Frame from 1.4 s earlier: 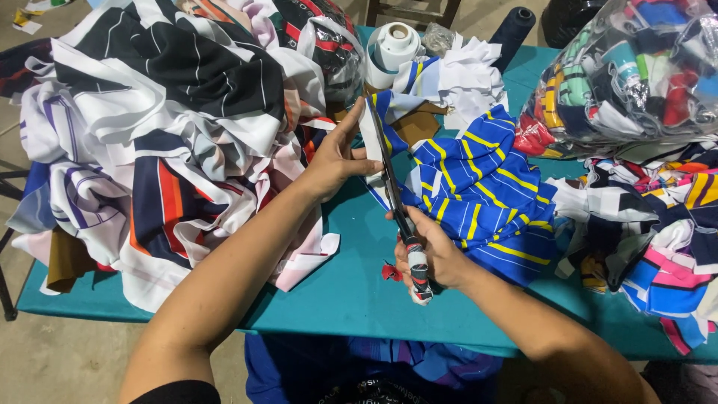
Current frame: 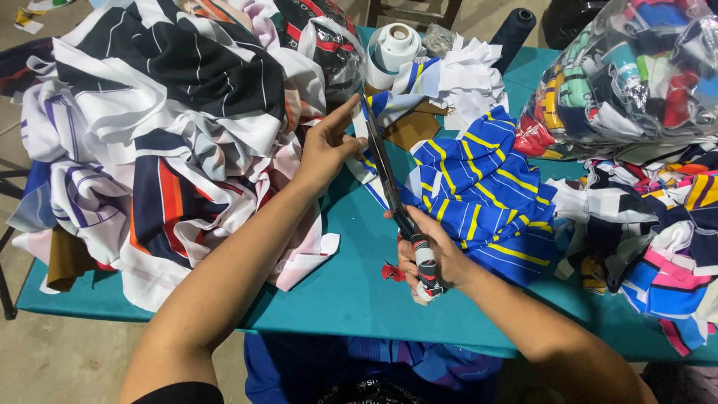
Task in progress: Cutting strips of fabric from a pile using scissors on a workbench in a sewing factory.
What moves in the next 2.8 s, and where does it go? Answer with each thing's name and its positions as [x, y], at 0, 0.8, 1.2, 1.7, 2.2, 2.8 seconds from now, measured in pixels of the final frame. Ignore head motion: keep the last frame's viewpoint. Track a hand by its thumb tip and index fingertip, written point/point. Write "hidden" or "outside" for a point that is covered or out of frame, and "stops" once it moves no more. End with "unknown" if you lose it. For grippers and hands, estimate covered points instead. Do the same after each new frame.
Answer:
left hand: [363, 142]/[356, 98] [371, 151]/[357, 97] [374, 154]/[360, 99] [377, 158]/[362, 99] stops

